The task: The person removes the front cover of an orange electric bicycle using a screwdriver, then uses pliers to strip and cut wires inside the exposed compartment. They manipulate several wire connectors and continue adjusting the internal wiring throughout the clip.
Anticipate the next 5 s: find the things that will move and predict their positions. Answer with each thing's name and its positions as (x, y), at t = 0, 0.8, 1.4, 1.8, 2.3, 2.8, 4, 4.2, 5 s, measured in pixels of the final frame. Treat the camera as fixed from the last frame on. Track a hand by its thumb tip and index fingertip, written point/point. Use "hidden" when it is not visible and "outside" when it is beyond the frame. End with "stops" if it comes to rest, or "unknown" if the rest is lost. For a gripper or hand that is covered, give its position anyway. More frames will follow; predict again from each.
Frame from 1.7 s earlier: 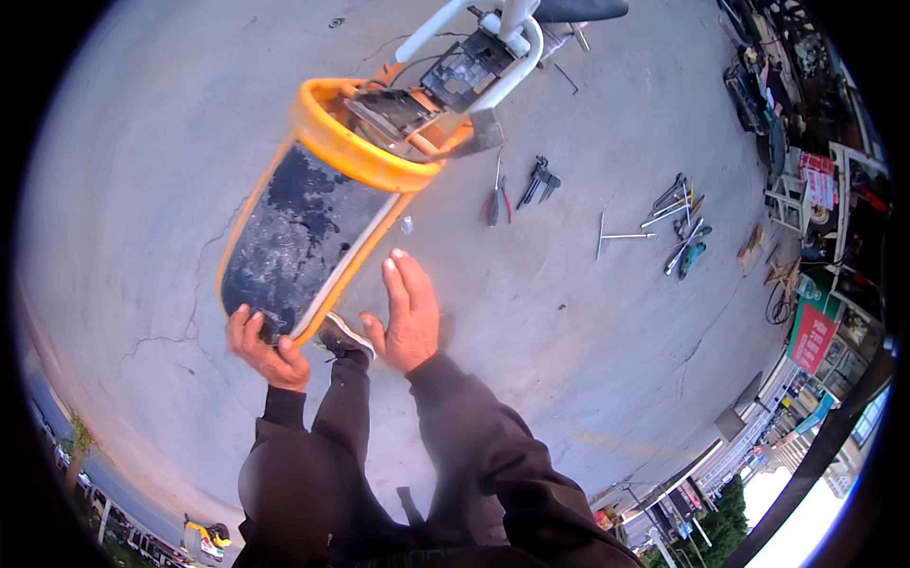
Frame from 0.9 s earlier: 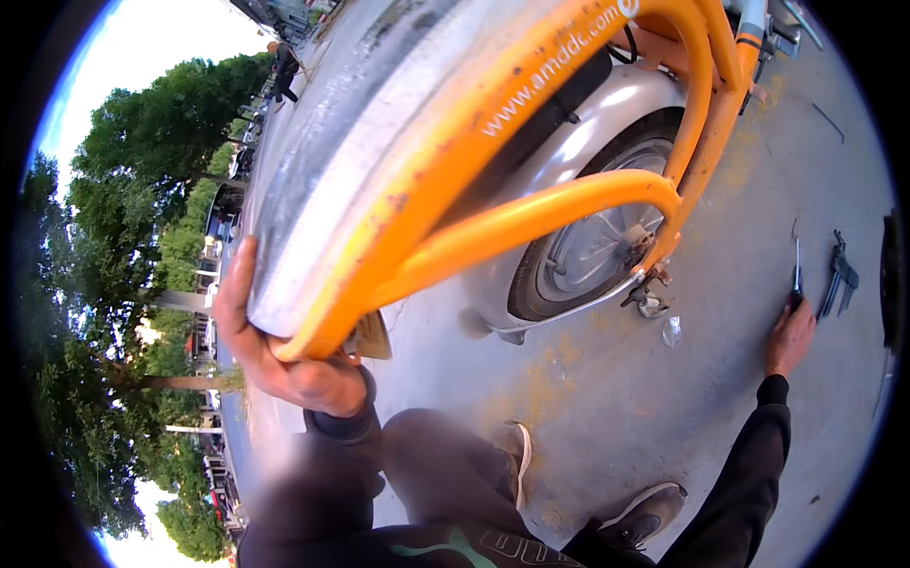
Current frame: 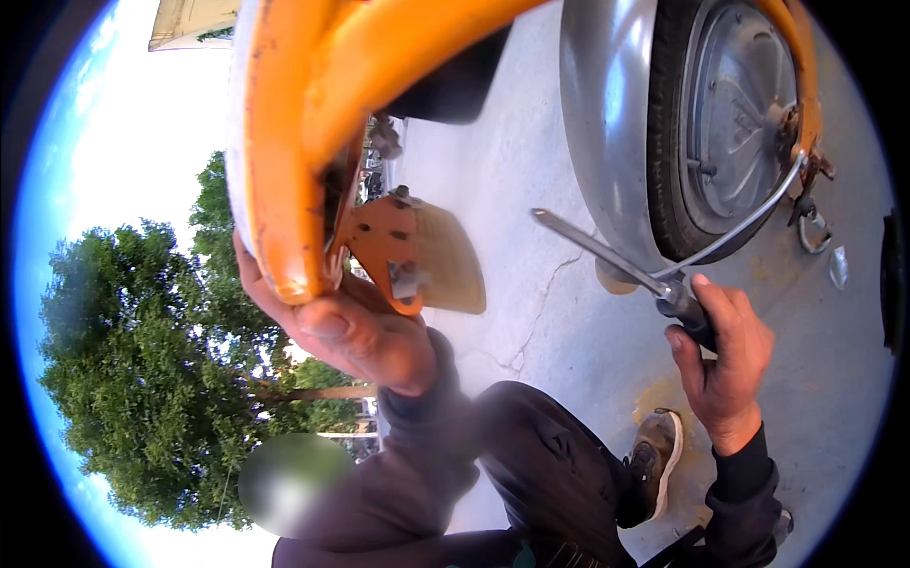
black-handled screwdriver: (654, 287) (518, 228) (530, 194) (505, 225) (448, 260) (443, 252) hidden hidden outside
black seat cover with white rim: (239, 128) (295, 196) (288, 169) (294, 170) (269, 207) (264, 207) (433, 20) (437, 27) (357, 10)
left hand: (268, 327)/(252, 221) (245, 336)/(248, 203) (242, 350)/(242, 219) (286, 348)/(290, 226) (309, 364)/(317, 240) (269, 370)/(256, 244) (343, 288)/(321, 157) (362, 296)/(329, 174) (260, 242)/(301, 133)
right hand: (669, 330)/(695, 278) (568, 286)/(586, 227) (574, 265)/(591, 208) (558, 281)/(569, 220) (531, 302)/(535, 230) (521, 297)/(523, 226) (747, 261)/(771, 263) (779, 150)/(789, 150) outside/(759, 22)

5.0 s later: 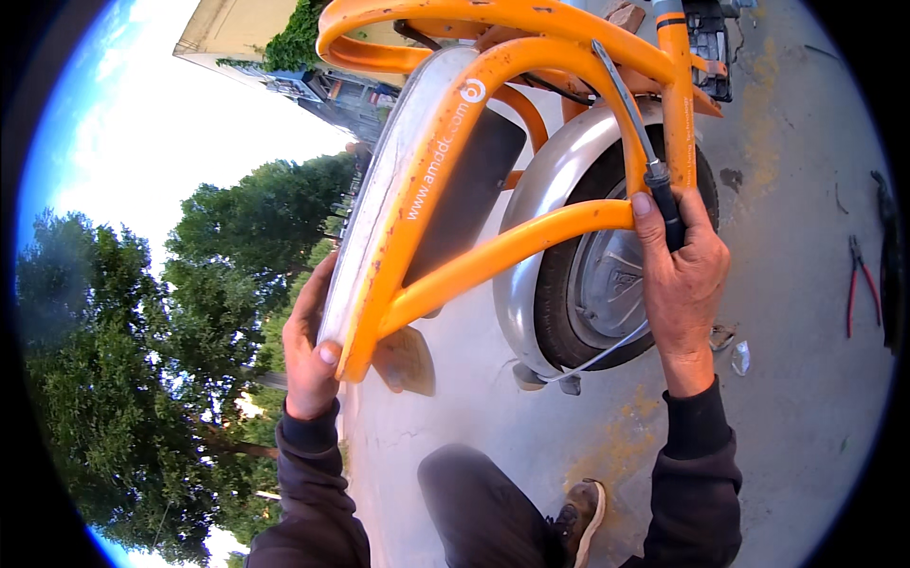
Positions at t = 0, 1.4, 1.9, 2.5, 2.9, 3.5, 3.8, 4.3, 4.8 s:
black-handled screwdriver: (650, 159) (605, 188) (530, 226) (510, 258) (477, 554) (123, 544) (128, 486) (132, 431) (135, 448)
black seat cover with white rim: (381, 192) (415, 130) (365, 159) (262, 196) (202, 245) (108, 479) (131, 447) (314, 236) (134, 401)
left hand: (328, 346)/(330, 258) (247, 224)/(288, 184) (301, 239)/(275, 210) (254, 332)/(269, 290) (287, 352)/(317, 298) (426, 552)/(381, 444) (340, 483)/(293, 392) (266, 360)/(241, 344) (288, 502)/(259, 395)
right hand: (636, 197)/(651, 203) (663, 204)/(671, 204) (676, 190)/(676, 193) (681, 180)/(685, 200) (805, 177)/(802, 219) (860, 417)/(857, 405) (705, 507)/(760, 421) (513, 368)/(615, 281) outside/(698, 211)

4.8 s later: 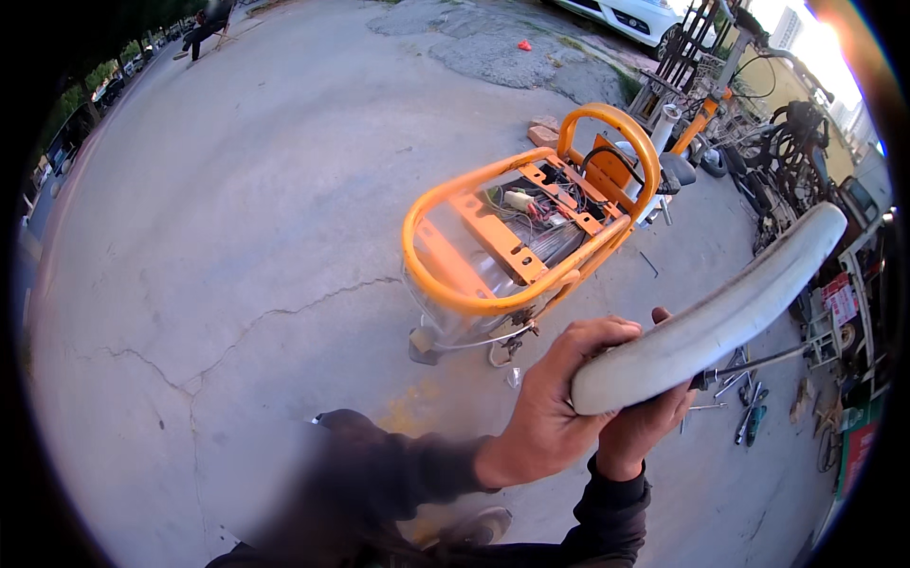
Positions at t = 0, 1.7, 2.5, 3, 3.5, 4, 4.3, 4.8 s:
black-handled screwdriver: (718, 373) (606, 309) stops
black seat cover with white rim: (718, 324) (622, 304) (607, 293) stops
red-handled cutting pliers: (600, 365) (600, 365) (594, 375) (685, 350) (651, 330) (603, 343) (611, 340) (622, 352)
left hand: (632, 389)/(625, 325) (391, 243)/(378, 281) (462, 277)/(422, 307) (511, 301)/(465, 315) (510, 302)/(461, 315) (463, 301)/(421, 315) (471, 308)/(426, 323) (502, 310)/(454, 316)
right hand: (692, 361)/(685, 323) (587, 329)/(593, 328) (587, 387)/(596, 387) (665, 364)/(665, 355) (638, 358)/(619, 351) (597, 359)/(586, 344) (600, 354)/(591, 340) (615, 362)/(608, 351)

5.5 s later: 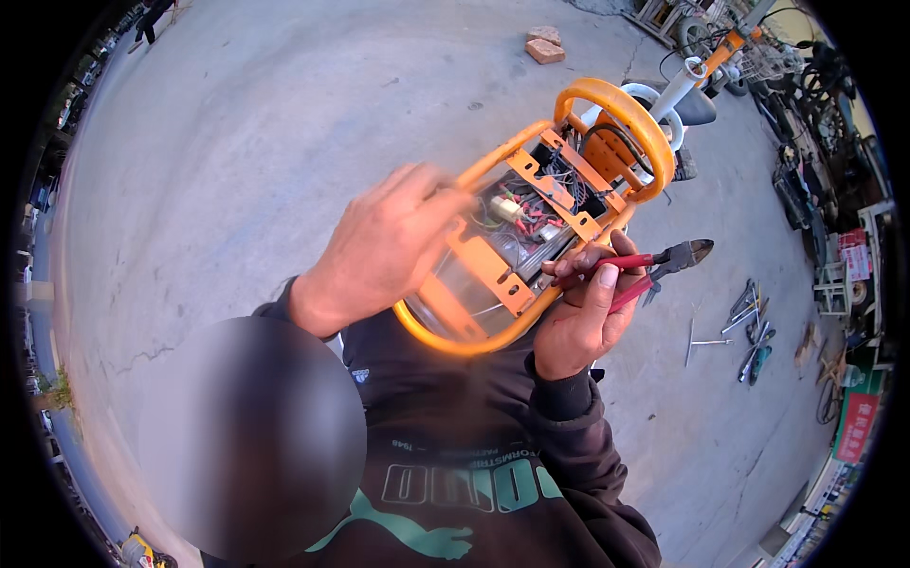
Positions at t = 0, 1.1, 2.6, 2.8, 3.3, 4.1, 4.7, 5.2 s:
red-handled cutting pliers: (647, 268) (611, 191) hidden hidden hidden hidden hidden hidden
wire bundle with green connectors: (483, 209) (531, 189) (488, 200) (483, 203) (516, 230) (513, 244) (505, 216) (487, 175)
left hand: (443, 228)/(464, 207) (545, 176)/(550, 172) (483, 186)/(490, 181) (492, 199)/(500, 193) (501, 231)/(517, 220) (490, 249)/(510, 237) (490, 192)/(498, 198) (481, 170)/(496, 167)
right hand: (615, 268)/(615, 233) (567, 205)/(563, 190) (572, 378)/(569, 387) (625, 332)/(620, 320) (509, 246)/(518, 241) (502, 260)/(534, 268) (504, 278)/(547, 277) (475, 232)/(491, 220)

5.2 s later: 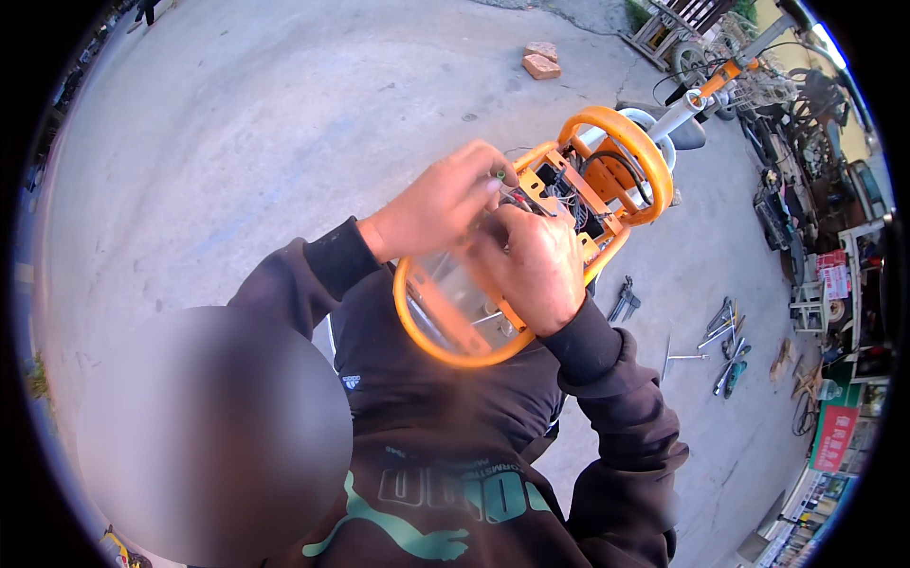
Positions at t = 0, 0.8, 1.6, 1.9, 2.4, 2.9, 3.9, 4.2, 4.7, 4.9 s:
wire bundle with green connectors: (498, 192) (533, 226) (532, 213) (526, 189) (530, 242) (523, 269) (520, 241) (517, 210) (528, 211) (523, 206)
left hand: (493, 187)/(506, 185) (506, 236)/(516, 222) (510, 218)/(522, 211) (510, 198)/(523, 195) (499, 230)/(517, 225) (493, 268)/(501, 247) (501, 250)/(492, 243) (511, 239)/(494, 227) (498, 238)/(505, 218) (497, 233)/(508, 214)
right hand: (482, 247)/(496, 236) (560, 220)/(545, 229) (565, 223)/(548, 233) (563, 204)/(549, 215) (545, 275)/(547, 261) (537, 296)/(553, 288) (552, 286)/(566, 278) (594, 148)/(574, 172) (551, 277)/(568, 225) (552, 258)/(558, 227)

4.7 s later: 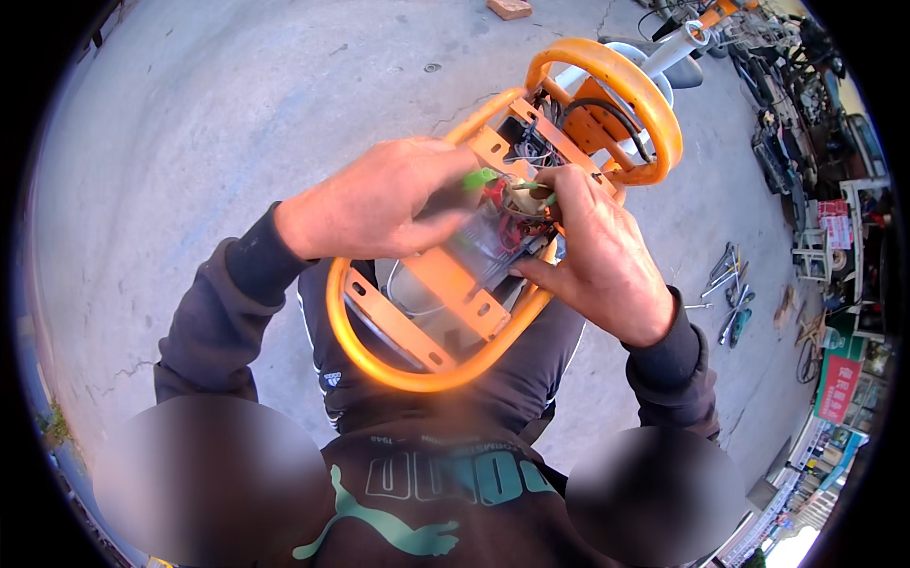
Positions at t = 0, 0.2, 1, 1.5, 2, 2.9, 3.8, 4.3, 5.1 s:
wire bundle with green connectors: (491, 182) (483, 176) (493, 159) (492, 160) (490, 157) (479, 161) (478, 165) (493, 179) (501, 182)
left hand: (456, 220)/(462, 194) (454, 214)/(465, 188) (479, 207)/(473, 178) (480, 201)/(478, 167) (478, 195)/(471, 165) (465, 178)/(472, 164) (457, 190)/(443, 164) (469, 197)/(486, 172) (473, 197)/(481, 179)
right hand: (529, 261)/(544, 196) (528, 238)/(531, 201) (518, 239)/(550, 152) (529, 217)/(544, 117) (501, 223)/(535, 119) (515, 211)/(534, 142) (502, 205)/(494, 175) (538, 218)/(539, 203) (512, 219)/(518, 200)

